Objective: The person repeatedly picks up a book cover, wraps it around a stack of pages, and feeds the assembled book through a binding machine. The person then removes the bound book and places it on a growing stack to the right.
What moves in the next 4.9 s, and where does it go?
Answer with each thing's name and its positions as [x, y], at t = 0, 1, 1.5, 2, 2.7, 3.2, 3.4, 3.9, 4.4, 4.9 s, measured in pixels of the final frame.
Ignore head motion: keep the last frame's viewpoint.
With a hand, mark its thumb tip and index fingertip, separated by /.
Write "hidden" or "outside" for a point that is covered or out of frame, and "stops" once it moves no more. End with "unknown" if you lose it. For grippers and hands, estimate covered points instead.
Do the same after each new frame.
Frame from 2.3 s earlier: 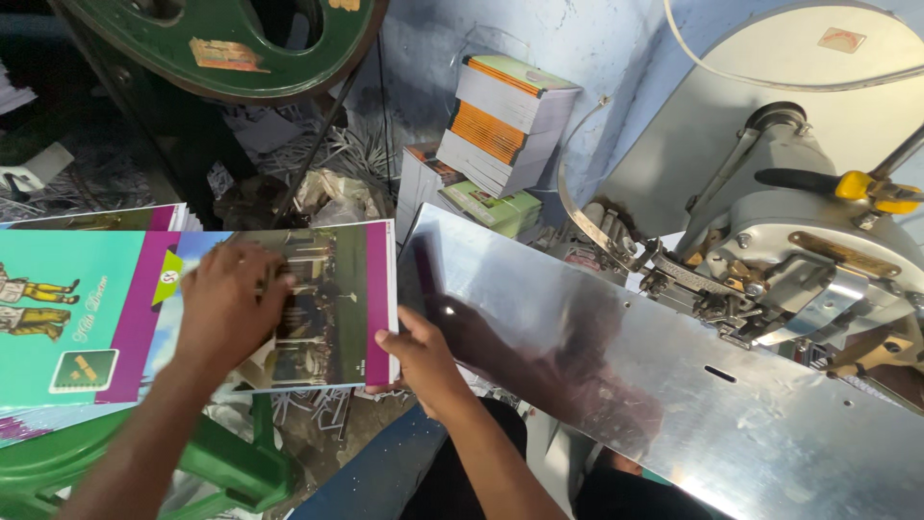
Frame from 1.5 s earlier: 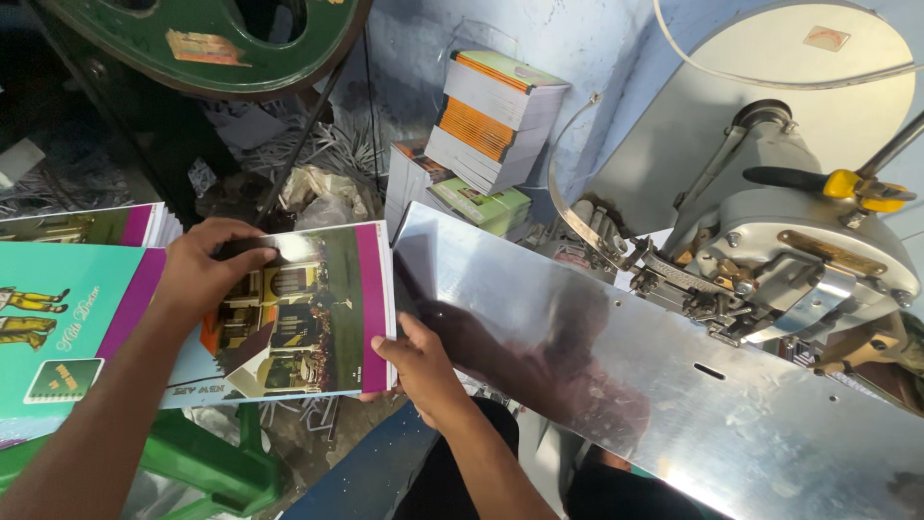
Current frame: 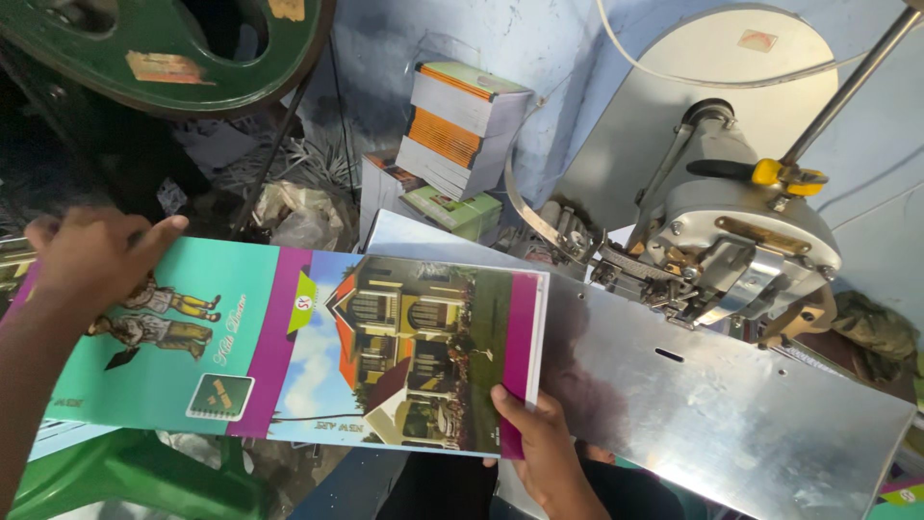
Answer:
teal, blue and purple book cover with pages: [274, 344] [334, 313] [350, 314] [360, 299] [368, 289] [394, 268] [401, 277] [410, 292] [429, 305] [447, 311]
left hand: [176, 231]/[143, 235] [82, 272]/[91, 245] [109, 237]/[105, 219] [112, 202]/[108, 183] [155, 184]/[151, 168] [224, 163]/[224, 150] [238, 166]/[239, 153] [271, 179]/[271, 166] [306, 196]/[307, 185] [326, 202]/[329, 195]
right hand: [499, 390]/[485, 384] [583, 399]/[566, 381] [624, 392]/[606, 376] [590, 415]/[574, 387] [593, 370]/[570, 354] [624, 328]/[601, 312] [620, 329]/[610, 316] [613, 329]/[623, 359] [634, 341]/[665, 356] [653, 346]/[693, 364]

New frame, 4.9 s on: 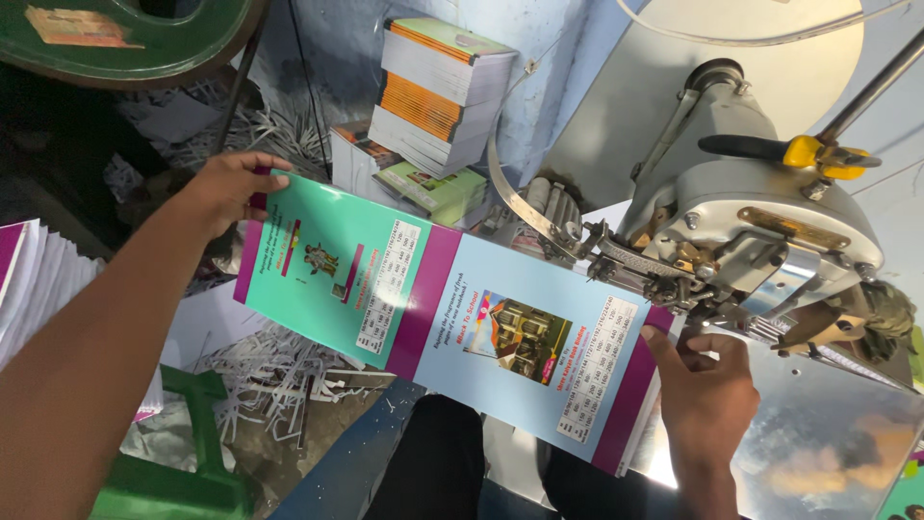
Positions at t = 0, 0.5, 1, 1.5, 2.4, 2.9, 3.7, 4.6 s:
teal, blue and purple book cover with pages: [423, 300] [446, 304] [454, 306] [463, 314] [471, 315] [490, 326] [511, 337] [539, 348]
left hand: [284, 181]/[288, 172] [308, 185]/[311, 174] [315, 188]/[318, 177] [322, 192]/[326, 183] [330, 195]/[333, 184] [350, 204]/[349, 185] [366, 216]/[364, 195] [389, 228]/[386, 205]
right hand: [647, 336]/[689, 354] [669, 342]/[727, 322] [678, 344]/[707, 312] [686, 350]/[715, 312] [696, 348]/[720, 308] [702, 365]/[710, 318] [726, 374]/[742, 335] [745, 373]/[771, 345]

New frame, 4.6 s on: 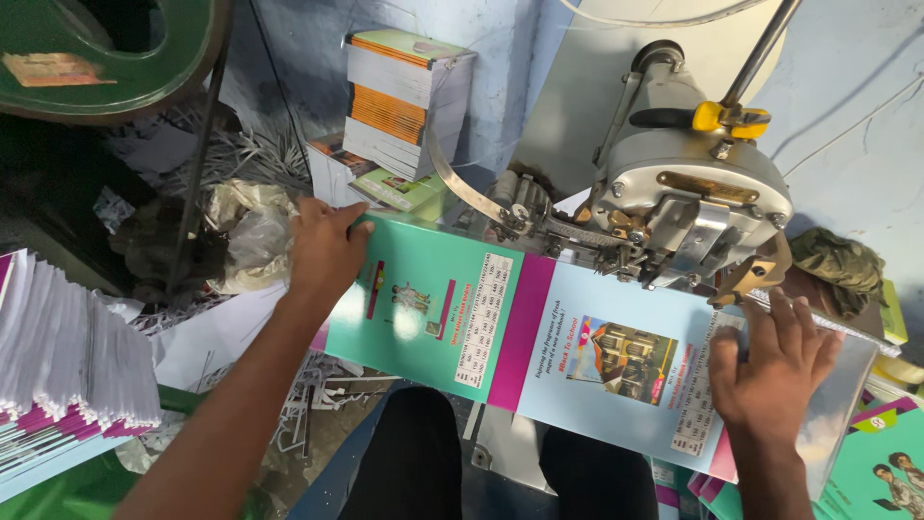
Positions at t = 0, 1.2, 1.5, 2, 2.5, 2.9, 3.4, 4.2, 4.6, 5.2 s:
teal, blue and purple book cover with pages: [521, 332] [577, 349] [596, 354] [640, 370] [668, 377] [673, 379] [712, 395] [749, 407] [782, 405] [829, 415]
left hand: [367, 231]/[363, 209] [416, 245]/[406, 213] [417, 271]/[409, 246] [449, 296]/[453, 261] [472, 305]/[478, 270] [473, 302]/[482, 270] [508, 316]/[522, 285] [537, 324]/[554, 291] [563, 327]/[580, 300] [595, 357]/[601, 309]
right hand: [723, 336]/[747, 306] [687, 341]/[720, 313] [701, 332]/[741, 304] [659, 329]/[692, 290] [691, 340]/[724, 314] [690, 339]/[724, 313] [645, 335]/[671, 286] [675, 343]/[703, 295] [651, 342]/[683, 292] [679, 350]/[703, 296]

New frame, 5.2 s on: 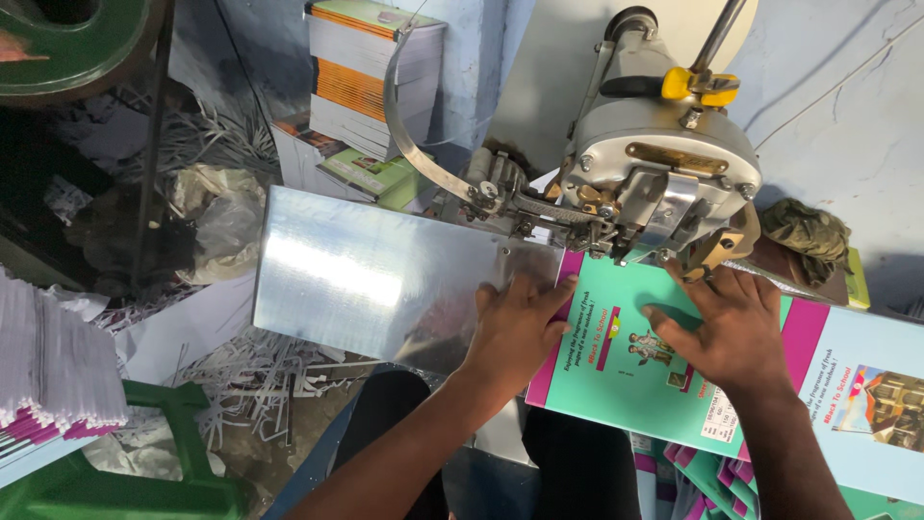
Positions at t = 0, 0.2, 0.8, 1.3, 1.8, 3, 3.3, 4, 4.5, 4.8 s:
teal, blue and purple book cover with pages: [788, 376] [790, 375] [812, 399] [880, 415] [923, 476] outside outside stops
left hand: [568, 331]/[572, 283] [568, 333]/[575, 282] [583, 331]/[592, 286] [632, 326]/[642, 285] [674, 358]/[688, 311] [698, 399]/[738, 344] [697, 400]/[734, 344] [595, 341]/[599, 316] [475, 287]/[458, 258] [465, 285]/[430, 246]
right hand: [651, 320]/[673, 265] [651, 320]/[675, 265] [733, 354]/[742, 285] [840, 391]/[829, 319] outside outside outside [757, 330]/[797, 279] [719, 311]/[772, 279] [730, 299]/[771, 282]

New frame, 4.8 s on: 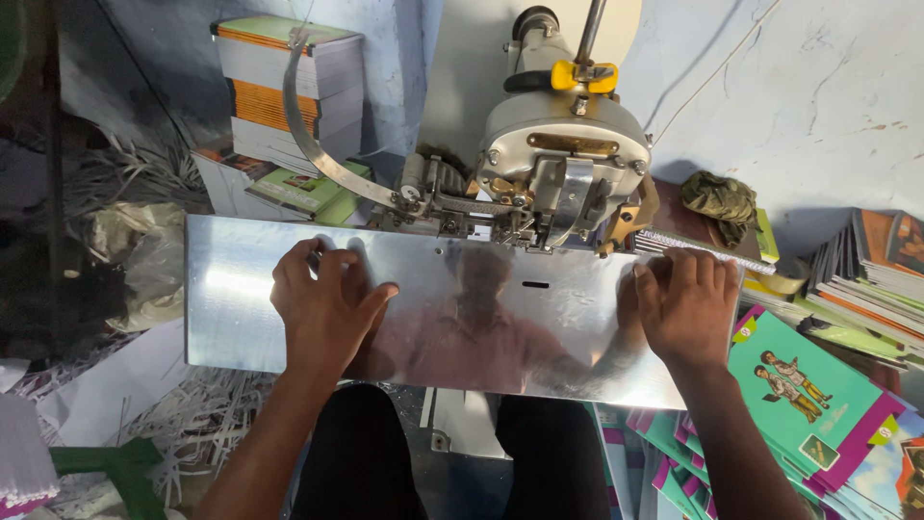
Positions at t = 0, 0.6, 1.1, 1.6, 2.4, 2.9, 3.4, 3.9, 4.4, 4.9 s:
left hand: [392, 294]/[351, 260] [395, 296]/[353, 252] [392, 295]/[351, 253] [303, 300]/[322, 268] [172, 337]/[136, 296] outside outside outside outside outside
right hand: [639, 275]/[672, 255] [640, 275]/[675, 254] [569, 299]/[588, 265] [407, 310]/[390, 273] [274, 293]/[270, 234] [268, 296]/[267, 242] [273, 293]/[272, 238] [276, 294]/[275, 239] stops

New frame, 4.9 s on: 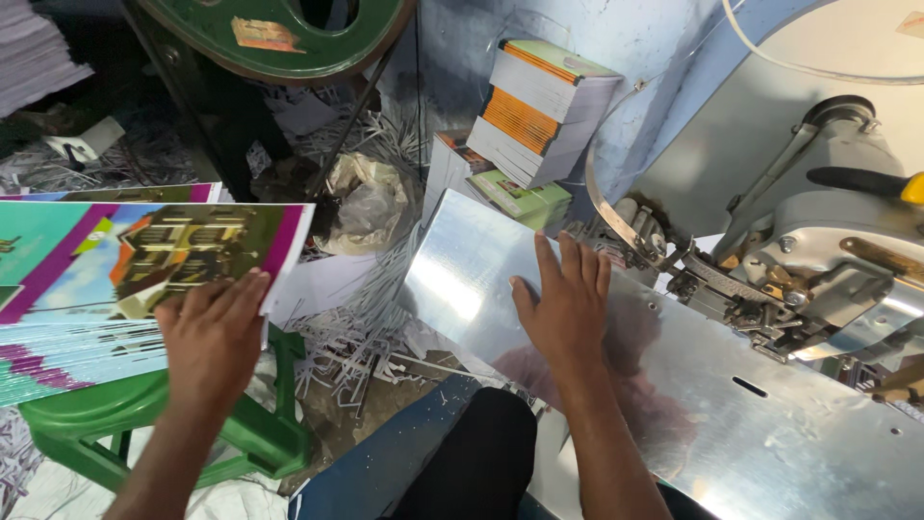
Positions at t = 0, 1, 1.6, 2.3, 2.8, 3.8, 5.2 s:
teal, blue and purple book cover with pages: [65, 263] [102, 278] [160, 281] [168, 293] [190, 302] [348, 311] [404, 283]
left hand: [264, 303]/[263, 274] [373, 357]/[349, 321] [337, 231]/[322, 203] [327, 232]/[306, 215] [354, 240]/[333, 221] [274, 165]/[258, 187] [203, 176]/[197, 154]
right hand: [515, 281]/[540, 236] [366, 297]/[360, 285] [397, 309]/[401, 284] [391, 321]/[416, 278] [403, 342]/[392, 342] [551, 392]/[536, 397] [653, 418]/[636, 401]

